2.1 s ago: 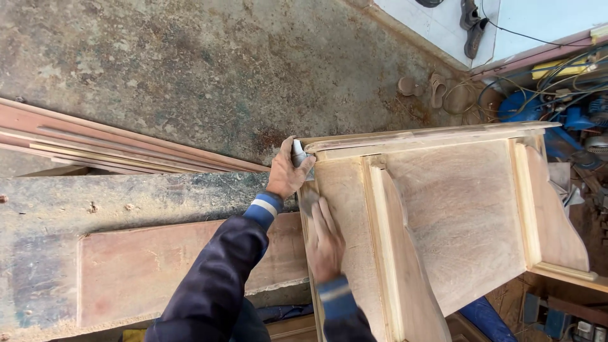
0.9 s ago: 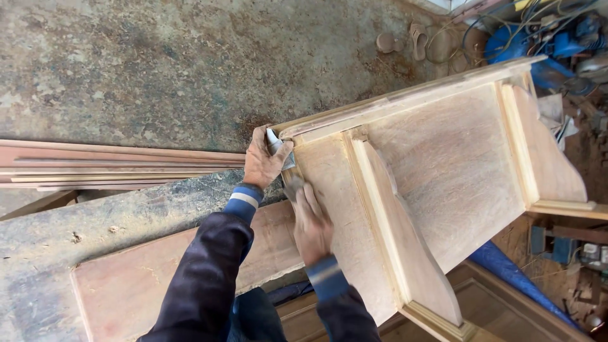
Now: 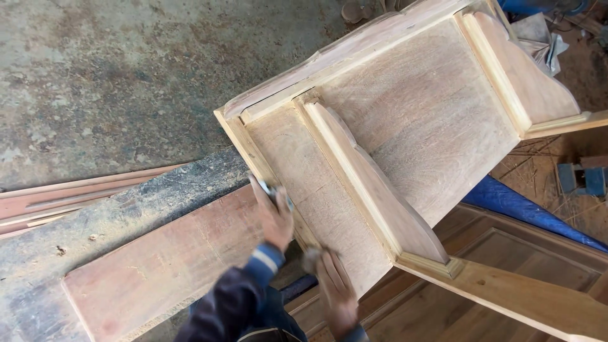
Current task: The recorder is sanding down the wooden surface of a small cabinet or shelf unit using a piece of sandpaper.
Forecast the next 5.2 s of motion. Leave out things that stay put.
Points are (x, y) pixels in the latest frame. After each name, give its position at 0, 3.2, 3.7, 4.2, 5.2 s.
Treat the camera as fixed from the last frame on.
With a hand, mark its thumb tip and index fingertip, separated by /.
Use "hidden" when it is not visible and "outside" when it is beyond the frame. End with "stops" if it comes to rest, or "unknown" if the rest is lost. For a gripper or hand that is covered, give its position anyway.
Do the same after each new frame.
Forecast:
small gray-brown sandpaper piece: (313, 258) hidden hidden (313, 273) (295, 253)
folded white and light blue sandpaper: (274, 194) (236, 192) (226, 180) (215, 211) (220, 233)
left hand: (277, 188)/(249, 174) (244, 201)/(229, 185) (233, 187)/(226, 170) (220, 220)/(204, 199) (228, 247)/(211, 221)

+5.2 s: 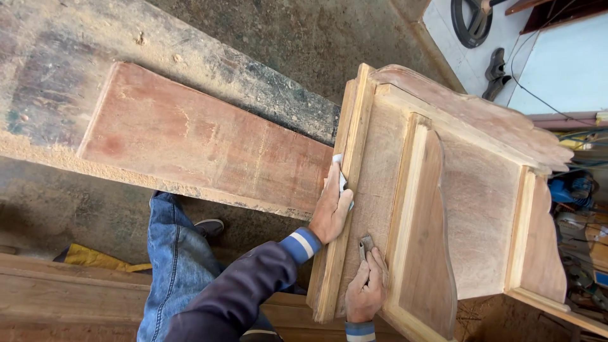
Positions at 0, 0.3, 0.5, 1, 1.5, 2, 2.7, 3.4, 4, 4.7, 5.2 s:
small gray-brown sandpaper piece: (366, 246) (364, 249) (364, 249) (349, 218) (354, 210) (368, 277) (366, 239) (390, 238) (405, 129) (389, 209) (379, 235)
folded white and light blue sandpaper: (342, 181) (327, 252) (343, 172) (353, 152) (374, 88) (386, 103) (399, 137) (356, 130) (348, 160) (387, 166) (396, 92)
left hand: (349, 196)/(333, 165) (336, 269)/(319, 235) (353, 178)/(335, 151) (366, 163)/(345, 136) (385, 98)/(368, 71) (399, 113)/(383, 83) (406, 157)/(390, 125) (361, 123)/(358, 123) (348, 148)/(349, 149) (397, 170)/(384, 142) (411, 105)/(391, 84)
right hand: (366, 263)/(370, 253) (365, 266)/(368, 258) (366, 266)/(369, 257) (350, 235)/(352, 224) (355, 228)/(358, 217) (364, 285)/(375, 280) (354, 274)/(369, 252) (375, 264)/(394, 246) (396, 150)/(403, 139) (381, 236)/(391, 224) unknown

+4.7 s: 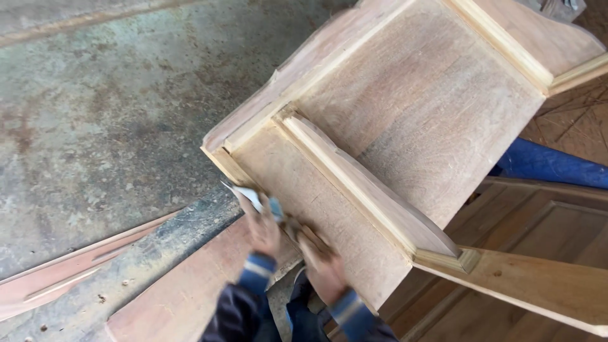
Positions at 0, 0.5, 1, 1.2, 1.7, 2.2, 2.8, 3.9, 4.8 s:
small gray-brown sandpaper piece: (293, 228) (307, 254) (321, 281) (327, 292) (323, 316) (318, 310) (334, 271) (413, 288) (396, 311)
folded white and light blue sandpaper: (258, 200) (193, 159) (221, 224) (222, 236) (276, 292) (279, 240) (312, 226) (304, 212) (307, 213)
left hand: (264, 198)/(240, 186) (209, 157)/(189, 154) (230, 222)/(205, 218) (224, 232)/(202, 227) (280, 286)/(252, 276) (292, 246)/(290, 225) (326, 232)/(320, 220) (316, 216)/(307, 212) (322, 214)/(312, 209)

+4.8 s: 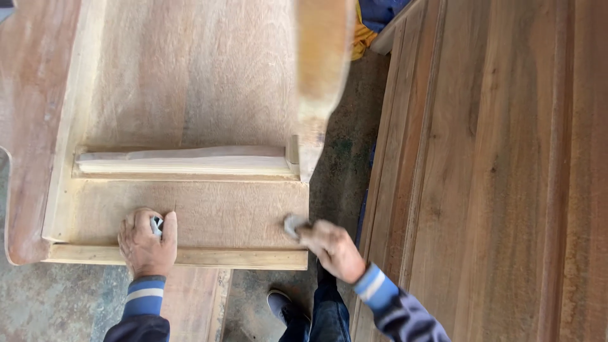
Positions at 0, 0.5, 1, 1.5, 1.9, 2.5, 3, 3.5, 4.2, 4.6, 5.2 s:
small gray-brown sandpaper piece: (295, 225) (294, 225) (266, 255) (298, 227) (239, 226) (289, 238) (284, 232) (288, 253) (254, 222) (270, 238) (261, 248)
folded white and light blue sandpaper: (156, 226) (160, 224) (158, 228) (161, 224) (165, 227) (165, 236) (165, 240) stops
left hand: (173, 214)/(159, 218) (175, 214)/(161, 218) (173, 216)/(158, 221) (175, 214)/(160, 218) (177, 216)/(164, 221) (176, 223)/(164, 229) (173, 227)/(163, 234) stops
right hand: (307, 233)/(300, 226) (311, 233)/(296, 223) (299, 254)/(287, 241) (311, 239)/(308, 226) (275, 241)/(251, 231) (303, 247)/(285, 240) (290, 243)/(280, 244) (294, 255)/(282, 252) (279, 228)/(257, 224) (271, 243)/(262, 234) (287, 250)/(268, 251)

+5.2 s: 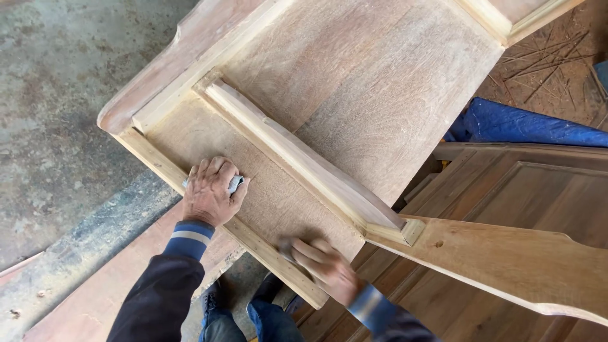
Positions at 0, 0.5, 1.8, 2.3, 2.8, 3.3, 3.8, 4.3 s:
small gray-brown sandpaper piece: (288, 248) (301, 248) (273, 167) (218, 126) (295, 185) (304, 227) (201, 136) (277, 209)
folded white and light blue sandpaper: (233, 184) (234, 186) (241, 185) (230, 186) (228, 184) (227, 181) (211, 173) (213, 179)
left hand: (248, 182)/(233, 178) (248, 183)/(234, 181) (247, 186)/(236, 175) (238, 187)/(226, 176) (236, 182)/(226, 174) (234, 182)/(225, 172) (225, 171)/(214, 159) (225, 172)/(214, 161)
right hand: (308, 266)/(293, 256) (311, 261)/(305, 251) (284, 188)/(272, 173) (236, 145)/(223, 134) (312, 202)/(295, 188) (305, 238)/(301, 223) (224, 162)/(211, 149) (296, 226)/(280, 217)

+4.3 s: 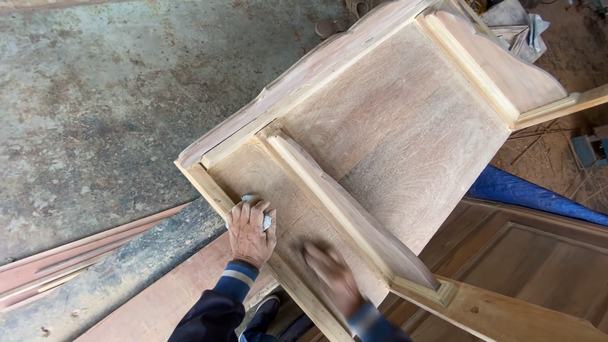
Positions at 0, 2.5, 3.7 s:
small gray-brown sandpaper piece: (306, 249) hidden (315, 300)
folded white and light blue sandpaper: (264, 219) (163, 227) (232, 294)
left hand: (275, 213)/(268, 202) (201, 236)/(163, 229) (243, 303)/(219, 285)

